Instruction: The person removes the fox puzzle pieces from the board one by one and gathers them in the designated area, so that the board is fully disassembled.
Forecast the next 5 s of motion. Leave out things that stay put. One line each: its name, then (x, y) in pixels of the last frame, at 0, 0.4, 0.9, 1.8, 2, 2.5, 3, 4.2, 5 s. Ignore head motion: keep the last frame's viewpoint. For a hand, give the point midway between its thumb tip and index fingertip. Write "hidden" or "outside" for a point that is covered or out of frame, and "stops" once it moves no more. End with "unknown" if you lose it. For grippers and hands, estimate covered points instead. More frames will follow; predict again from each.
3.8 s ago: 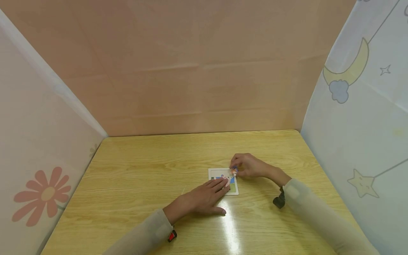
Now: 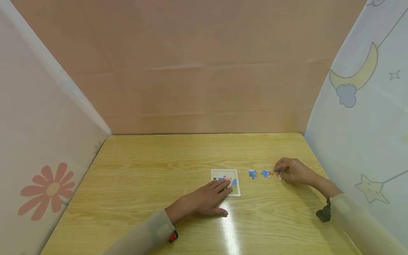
right hand: (283, 175) (272, 174) (257, 172) (230, 176) (227, 177) (222, 180) stops

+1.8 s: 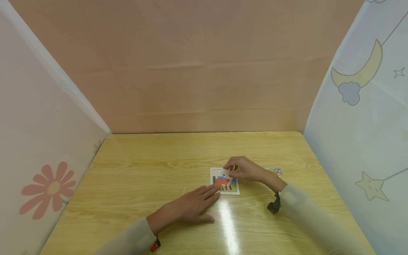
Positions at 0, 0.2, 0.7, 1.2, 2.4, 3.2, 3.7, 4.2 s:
right hand: (229, 174) (226, 175) (222, 179) (220, 181) (220, 181) (220, 181) (221, 180) (226, 179)

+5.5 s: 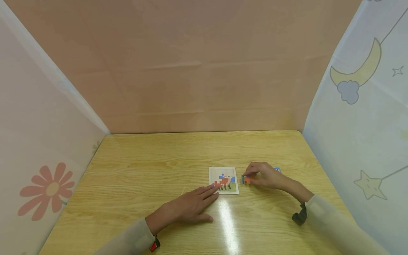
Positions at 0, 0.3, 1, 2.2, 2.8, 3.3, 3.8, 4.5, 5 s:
orange and dark green puzzle piece: (246, 180) (249, 181) (254, 183) stops
right hand: (249, 182) (253, 183) (258, 185) (253, 181) (239, 177) (231, 177) (229, 179) stops

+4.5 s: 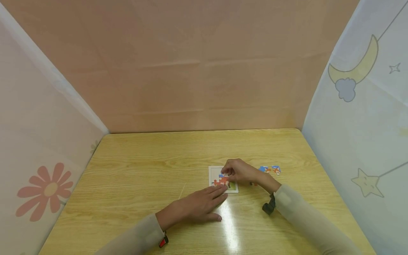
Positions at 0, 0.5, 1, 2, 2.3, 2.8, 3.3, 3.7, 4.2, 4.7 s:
orange fox body puzzle piece: (223, 178) (223, 178) (223, 177) (223, 177) (223, 177) (224, 176) (229, 176) (234, 176) (241, 177) (250, 178)
right hand: (228, 179) (228, 178) (228, 178) (227, 179) (226, 179) (228, 177) (235, 177) (240, 177) (246, 179) (255, 180)

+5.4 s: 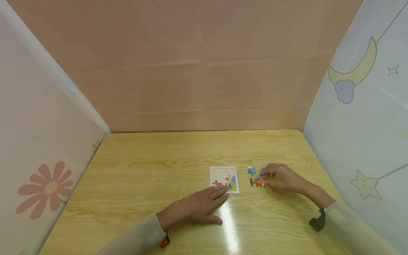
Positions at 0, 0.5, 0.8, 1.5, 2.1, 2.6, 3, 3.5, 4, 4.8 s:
orange fox body puzzle piece: (261, 180) (266, 181) (269, 183) (270, 183) (269, 183) (269, 185) (269, 185) (269, 185) hidden hidden
right hand: (267, 182) (272, 184) (272, 185) (273, 186) (274, 184) (263, 179) (252, 178) (240, 177) (235, 180) (234, 182)

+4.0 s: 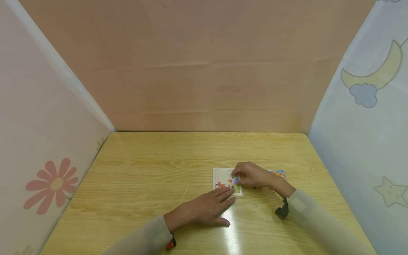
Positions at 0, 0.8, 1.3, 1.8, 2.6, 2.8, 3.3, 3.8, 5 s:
blue and white puzzle piece: (235, 181) (235, 181) (234, 180) (235, 181) (236, 179) (237, 178) (243, 179) (252, 179) (274, 181)
right hand: (238, 182) (237, 184) (238, 184) (238, 184) (239, 182) (241, 181) (248, 181) (257, 182) (280, 184)

